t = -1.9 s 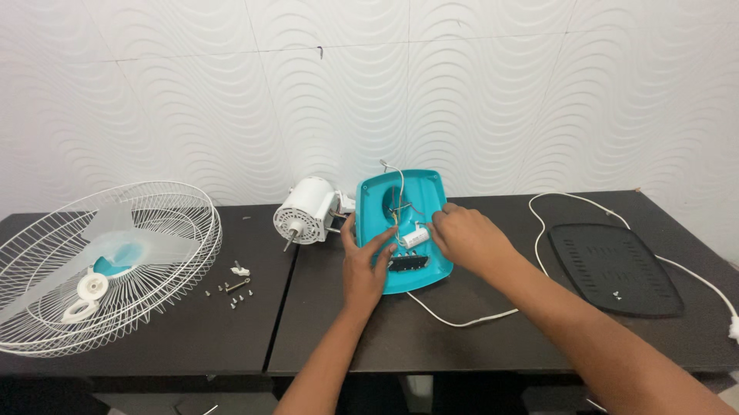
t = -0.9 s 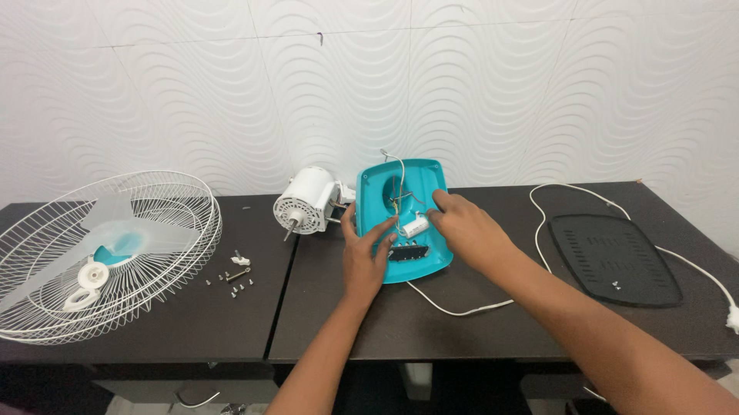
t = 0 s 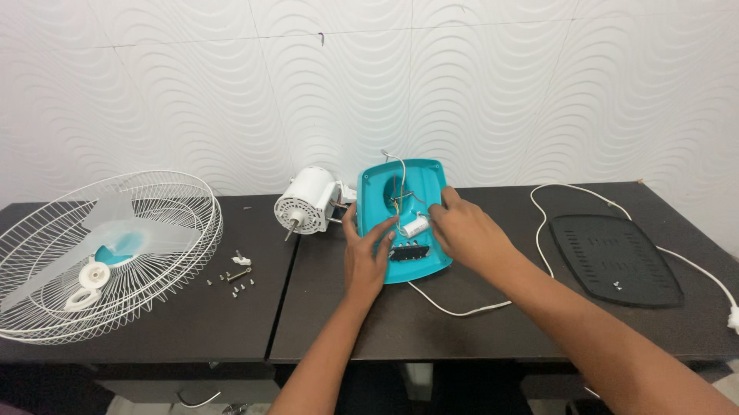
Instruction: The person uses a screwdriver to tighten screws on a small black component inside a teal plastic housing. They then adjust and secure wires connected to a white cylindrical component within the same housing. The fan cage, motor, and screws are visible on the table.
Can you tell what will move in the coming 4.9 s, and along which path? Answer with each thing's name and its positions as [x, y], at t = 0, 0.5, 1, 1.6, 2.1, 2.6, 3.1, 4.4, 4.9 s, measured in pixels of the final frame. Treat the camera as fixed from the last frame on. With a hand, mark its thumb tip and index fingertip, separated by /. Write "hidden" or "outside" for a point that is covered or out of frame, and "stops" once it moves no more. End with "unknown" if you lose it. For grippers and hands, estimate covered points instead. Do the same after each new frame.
green-handled screwdriver: [430, 216] [432, 215] [432, 216] [433, 215] [436, 215] [442, 220] [433, 217] [521, 239] [687, 279]
white cylindrical capacitor: [415, 226] [415, 226] [415, 226] [415, 226] [415, 226] [415, 226] [413, 225] [429, 238] [429, 238]
small silver screw: hidden hidden hidden hidden hidden hidden hidden [494, 241] [650, 272]
right hand: [437, 225]/[441, 219] [443, 226]/[436, 216] [433, 224]/[447, 225] [439, 227]/[444, 220] [448, 225]/[444, 216] [444, 224]/[447, 220] [417, 218]/[428, 212] [496, 241]/[497, 240] [649, 276]/[651, 263]

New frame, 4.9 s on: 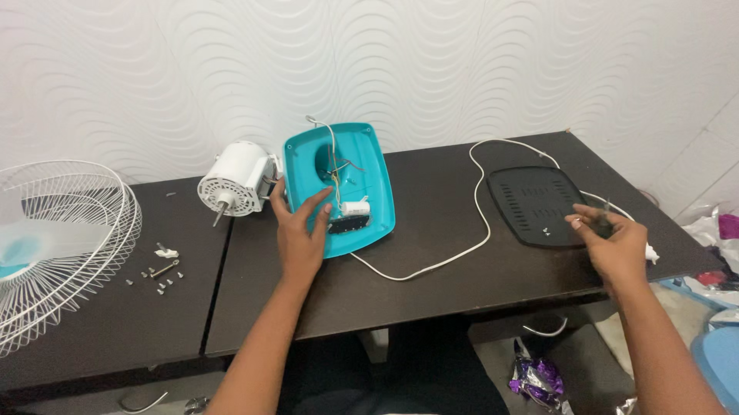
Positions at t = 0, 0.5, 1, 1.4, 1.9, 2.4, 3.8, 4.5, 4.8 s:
teal plastic fan base housing: [338, 189] [338, 188] [346, 191] [352, 194] [347, 195] [348, 194] [349, 194] stops
green-handled screwdriver: [603, 221] [578, 228] [594, 215] [415, 222] [386, 206] [393, 187] [380, 246] [380, 245] [383, 241]
white cylindrical capacitor: [356, 209] [356, 209] [356, 209] [356, 209] [352, 215] [345, 194] [365, 215] stops
small silver screw: [570, 219] [556, 232] [551, 237] stops
left hand: [331, 205]/[330, 192] [330, 204]/[330, 191] [337, 212]/[337, 195] [319, 204]/[322, 198] [305, 201]/[297, 184] [307, 200]/[298, 186] [304, 201]/[297, 184] [334, 224]/[334, 205] [324, 236]/[319, 210]
right hand: [571, 223]/[573, 210] [560, 233]/[563, 224] [569, 207]/[570, 201] [395, 223]/[399, 207] [364, 227]/[375, 212] [361, 194]/[365, 185] [362, 244]/[366, 228] [366, 238]/[368, 218] [366, 239]/[364, 220]

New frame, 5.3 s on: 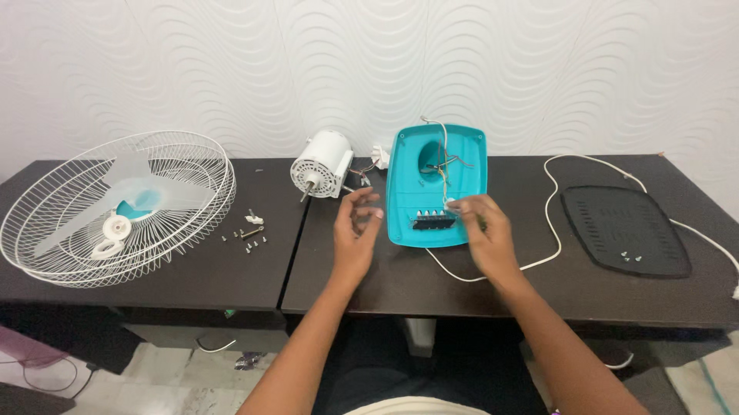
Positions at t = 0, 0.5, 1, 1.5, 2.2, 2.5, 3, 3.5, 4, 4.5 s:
green-handled screwdriver: [482, 226] [529, 240] [535, 249] [483, 249] [456, 247] [451, 247] [451, 246] [451, 245] [467, 241] [479, 240]
left hand: [382, 211]/[372, 187] [339, 196]/[339, 179] [374, 213]/[360, 190] [393, 188]/[400, 181] [407, 201]/[415, 200] [410, 204]/[415, 200] [409, 203]/[414, 201] [412, 206]/[417, 200] [418, 221]/[411, 197] [418, 220]/[409, 196]
right hand: [459, 205]/[450, 203] [544, 205]/[507, 195] [546, 214]/[514, 203] [461, 248]/[468, 220] [441, 240]/[444, 218] [442, 238]/[445, 219] [442, 237]/[446, 219] [443, 235]/[443, 214] [451, 228]/[458, 204] [460, 223]/[467, 206]

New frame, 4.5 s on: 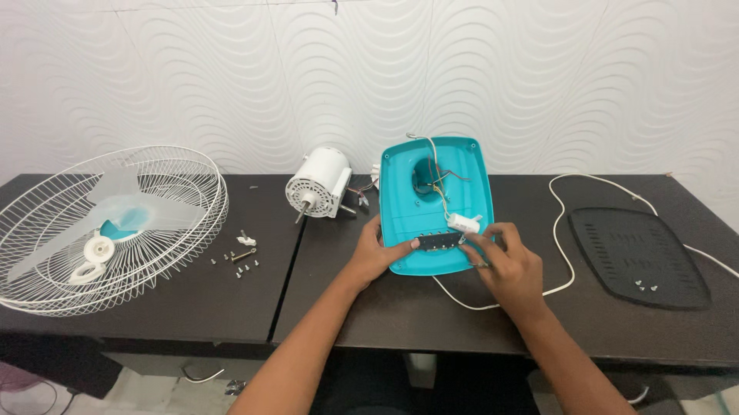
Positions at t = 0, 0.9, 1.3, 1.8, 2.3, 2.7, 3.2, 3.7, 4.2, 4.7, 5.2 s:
green-handled screwdriver: [483, 266] [484, 265] [458, 275] [458, 268] [515, 261] [707, 280] [680, 279] [691, 264] [477, 258] [465, 258] [467, 258]
small silver screw: [654, 288] [654, 288] [654, 288] [654, 288] [654, 288] [654, 288] [654, 284] [650, 259] [442, 256] [429, 250] [428, 251]
left hand: [417, 244]/[408, 217] [422, 251]/[411, 217] [424, 264]/[412, 213] [423, 252]/[411, 210] [422, 250]/[409, 212] [422, 248]/[408, 214] [423, 248]/[410, 213] [422, 248]/[409, 210] [423, 251]/[407, 209] [411, 240]/[409, 207] [415, 247]/[411, 206]
right hand: [462, 247]/[469, 230] [458, 257]/[468, 233] [444, 260]/[447, 243] [444, 259]/[446, 243] [492, 253]/[493, 231] [668, 284]/[676, 274] [650, 288]/[657, 281] [651, 264]/[661, 263] [444, 262]/[447, 260] [434, 257]/[437, 248] [436, 256]/[436, 249]

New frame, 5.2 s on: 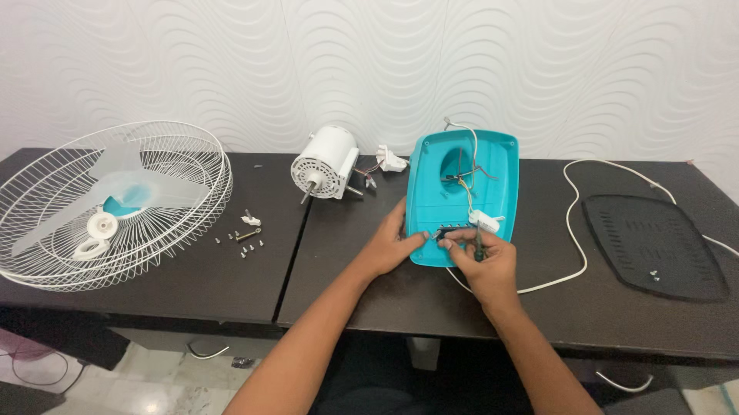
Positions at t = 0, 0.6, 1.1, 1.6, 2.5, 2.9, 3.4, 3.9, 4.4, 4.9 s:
left hand: [425, 235]/[422, 194] [424, 236]/[423, 195] [426, 235]/[424, 196] [427, 235]/[425, 196] [428, 234]/[427, 197] [428, 234]/[426, 196] [429, 234]/[427, 197] [428, 228]/[431, 202] stops

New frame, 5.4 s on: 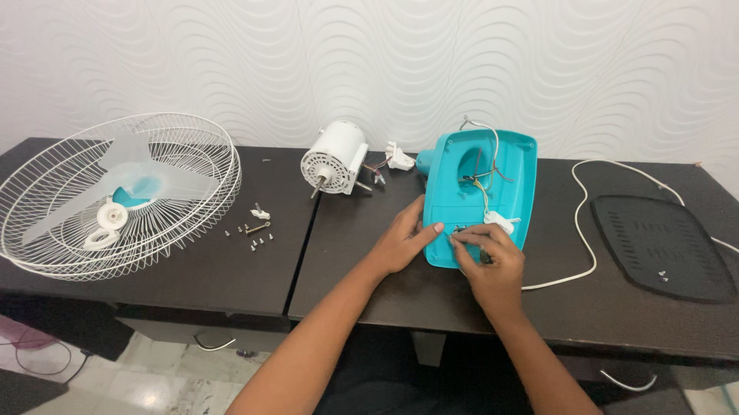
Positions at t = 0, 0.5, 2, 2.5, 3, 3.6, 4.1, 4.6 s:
teal plastic fan base housing: [478, 198] [478, 198] [472, 193] [481, 203] [487, 204] [492, 206] stops
green-handled screwdriver: [486, 256] [485, 254] [486, 260] [504, 261] [508, 260] [514, 263] [507, 268] [505, 267]
small silver screw: [451, 236] [448, 238] hidden [475, 254] stops
left hand: [442, 226]/[443, 197] [442, 232]/[442, 205] [442, 228]/[440, 200] [450, 238]/[450, 206] [453, 241]/[456, 204] [460, 247]/[458, 220] stops
right hand: [454, 242]/[455, 235] [450, 245]/[460, 226] [489, 263]/[481, 256] [477, 261]/[477, 253] [476, 258]/[479, 247] stops

